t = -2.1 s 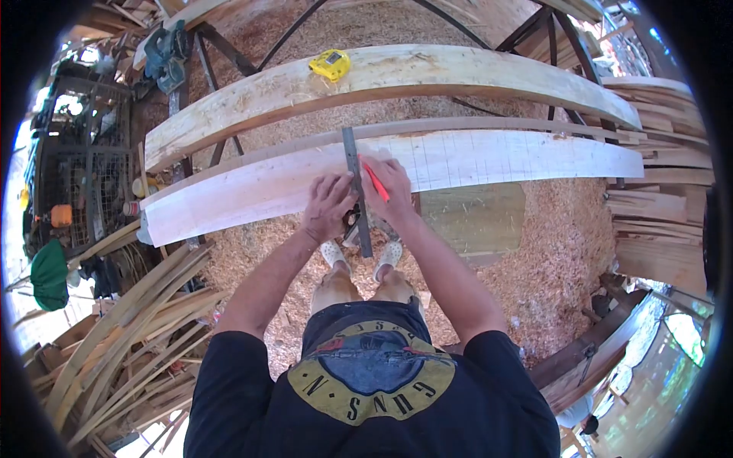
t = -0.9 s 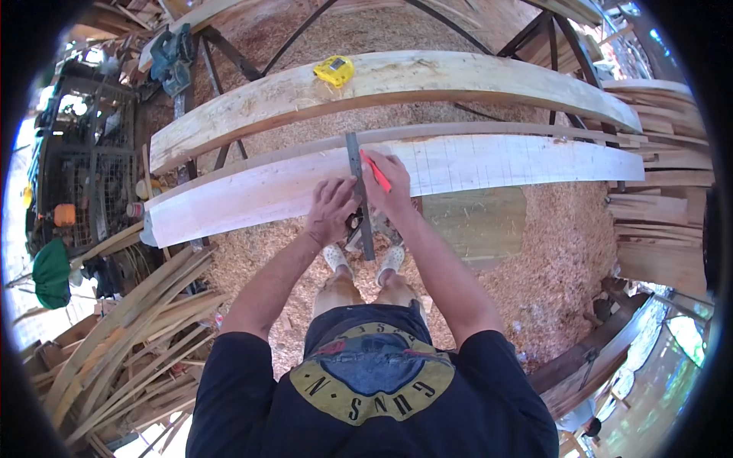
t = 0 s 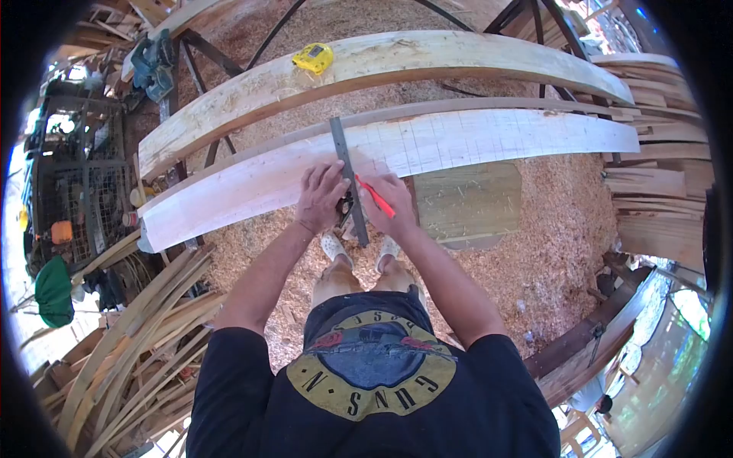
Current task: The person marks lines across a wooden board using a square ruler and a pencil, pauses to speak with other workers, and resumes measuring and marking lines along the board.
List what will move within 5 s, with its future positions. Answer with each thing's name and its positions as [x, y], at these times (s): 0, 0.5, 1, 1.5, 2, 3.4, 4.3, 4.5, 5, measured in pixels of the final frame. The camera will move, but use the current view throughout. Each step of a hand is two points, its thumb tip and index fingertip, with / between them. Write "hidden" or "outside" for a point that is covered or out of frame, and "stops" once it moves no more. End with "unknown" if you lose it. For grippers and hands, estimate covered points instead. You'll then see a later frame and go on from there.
red carpenter pencil: [376, 198] [379, 209] [378, 198] [387, 197] [377, 183] [424, 253] stops
right hand: [367, 192]/[363, 179] [368, 201]/[365, 190] [367, 193]/[364, 181] [376, 194]/[373, 180] [366, 180]/[362, 169] [410, 252]/[411, 245] stops

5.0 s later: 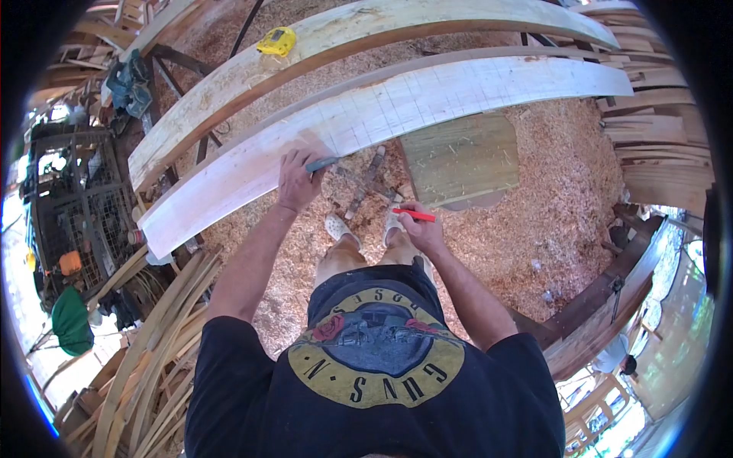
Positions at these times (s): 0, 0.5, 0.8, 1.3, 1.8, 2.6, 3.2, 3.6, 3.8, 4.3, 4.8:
metal combination square: [323, 164] [322, 164] [323, 164] [323, 163] [323, 163] [323, 164] [323, 164] [323, 163] [324, 163] [325, 159] [329, 183]
red carpenter pencil: [416, 214] [412, 214] [408, 211] [389, 196] [367, 181] [363, 177] [364, 178] [393, 197] [400, 208] [395, 217] [425, 215]
left hand: [325, 166]/[329, 159] [327, 166]/[324, 159] [326, 166]/[326, 160] [327, 165]/[326, 160] [326, 165]/[327, 160] [326, 165]/[324, 160] [327, 165]/[324, 160] [326, 167]/[324, 158] [322, 170]/[323, 159] [321, 169]/[320, 156] [330, 197]/[326, 181]
right hand: [401, 215]/[401, 208] [398, 213]/[398, 207] [394, 211]/[394, 205] [375, 194]/[373, 184] [356, 178]/[351, 163] [352, 176]/[345, 161] [352, 176]/[347, 163] [375, 191]/[371, 179] [384, 205]/[381, 196] [381, 214]/[379, 205] [409, 213]/[405, 207]

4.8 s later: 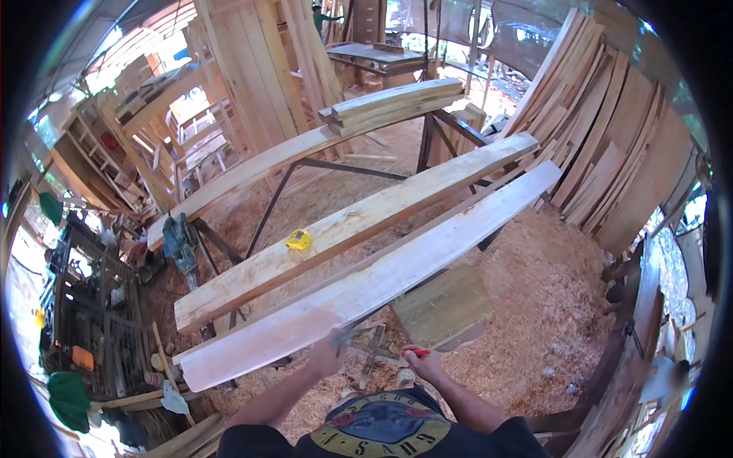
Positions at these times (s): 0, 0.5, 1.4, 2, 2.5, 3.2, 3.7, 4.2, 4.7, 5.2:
red carpenter pencil: [418, 352] [416, 350] [418, 356] [416, 354] [413, 352] [402, 340] [357, 309] [337, 300] [345, 313] [339, 304]
left hand: [346, 344]/[342, 334] [325, 351]/[326, 325] [332, 351]/[331, 334] [333, 348]/[329, 332] [332, 347]/[330, 332] [332, 349]/[333, 325] stops
right hand: [405, 353]/[403, 350] [404, 351]/[404, 347] [407, 357]/[406, 355] [406, 355]/[405, 353] [402, 353]/[401, 350] [390, 341]/[388, 338] [351, 309]/[348, 301] [334, 304]/[333, 292] [340, 315]/[336, 306] [335, 307]/[331, 296]

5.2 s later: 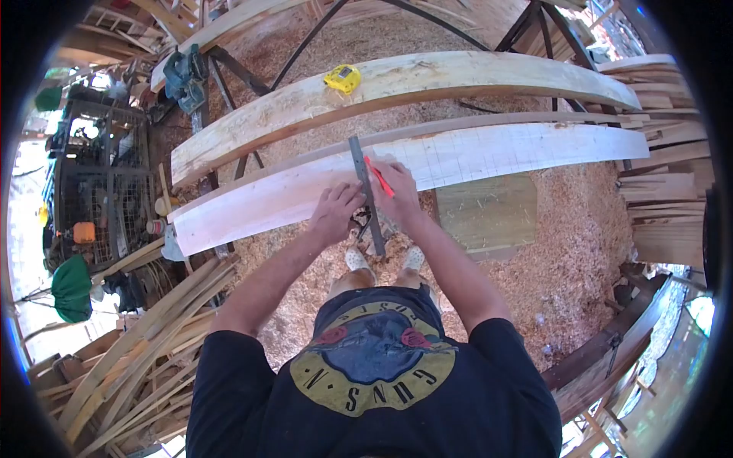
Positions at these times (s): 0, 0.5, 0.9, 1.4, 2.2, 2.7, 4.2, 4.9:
metal combination square: [368, 197] [368, 197] [368, 197] [367, 198] [367, 198] [368, 198] [368, 199] [346, 201]
red carpenter pencil: [379, 176] [377, 170] [378, 171] [396, 206] [400, 234] [389, 199] [409, 227] [432, 261]
left hand: [353, 227]/[363, 198] [353, 226]/[363, 197] [353, 226]/[363, 197] [352, 227]/[363, 197] [353, 226]/[363, 197] [352, 226]/[363, 198] [352, 223]/[364, 196] [347, 211]/[347, 200]
right hand: [373, 178]/[372, 164] [371, 170]/[371, 158] [372, 172]/[371, 159] [389, 208]/[387, 193] [392, 234]/[388, 220] [382, 198]/[379, 185] [399, 226]/[399, 217] [423, 258]/[423, 253]

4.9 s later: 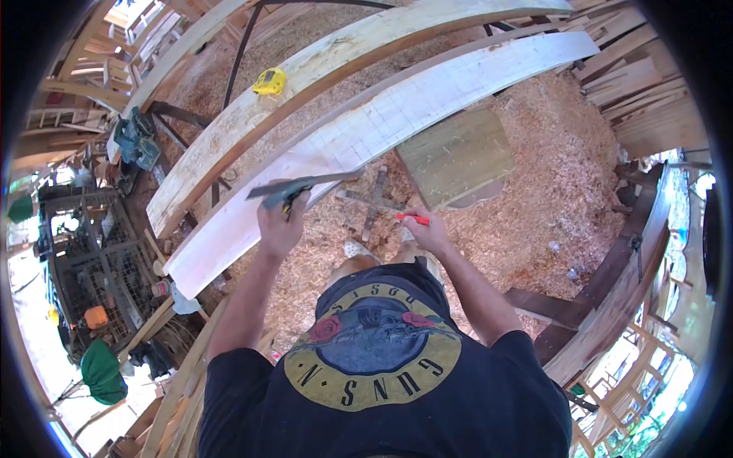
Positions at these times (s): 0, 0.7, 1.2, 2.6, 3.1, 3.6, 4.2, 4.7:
metal combination square: [300, 185] [323, 188] [323, 187] [323, 189] [324, 189] [324, 189] [325, 188] [324, 195]
red carpenter pencil: [416, 219] [410, 222] [405, 218] [366, 197] [364, 195] [368, 197] [396, 208] [415, 234]
left hand: [305, 195]/[301, 184] [324, 194]/[322, 183] [323, 194]/[325, 182] [324, 193]/[322, 185] [324, 193]/[323, 185] [325, 194]/[326, 183] [323, 194]/[319, 183] [318, 207]/[318, 204]
right hand: [405, 218]/[404, 214] [399, 222]/[399, 217] [394, 219]/[396, 214] [354, 194]/[347, 185] [352, 192]/[347, 184] [355, 192]/[350, 185] [382, 205]/[377, 197] [405, 235]/[405, 228]

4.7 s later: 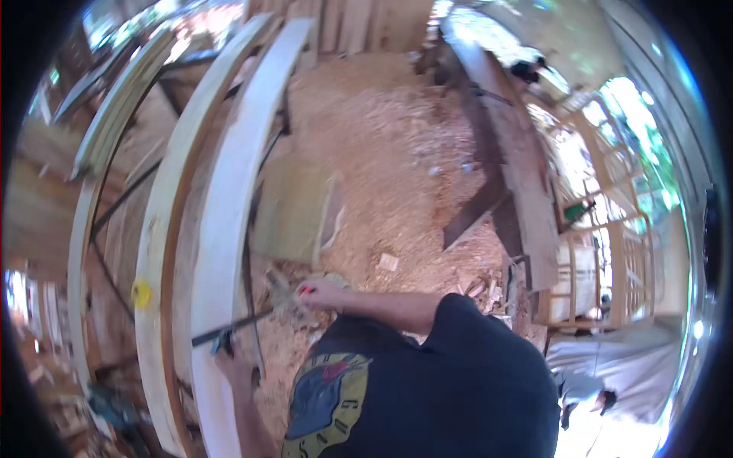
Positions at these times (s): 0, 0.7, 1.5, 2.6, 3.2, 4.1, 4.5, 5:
red carpenter pencil: [307, 291] [311, 293] [307, 289] [251, 304] [201, 318] [215, 323] [209, 322] [219, 315]
left hand: [236, 340]/[235, 339] [238, 357]/[228, 348] [243, 353]/[227, 343] stops
right hand: [301, 298]/[299, 294] [306, 302]/[303, 299] [302, 297]/[301, 296] [243, 308]/[240, 309] [201, 323]/[191, 318] [211, 327]/[201, 324] [207, 327]/[198, 322] [216, 320]/[209, 315]

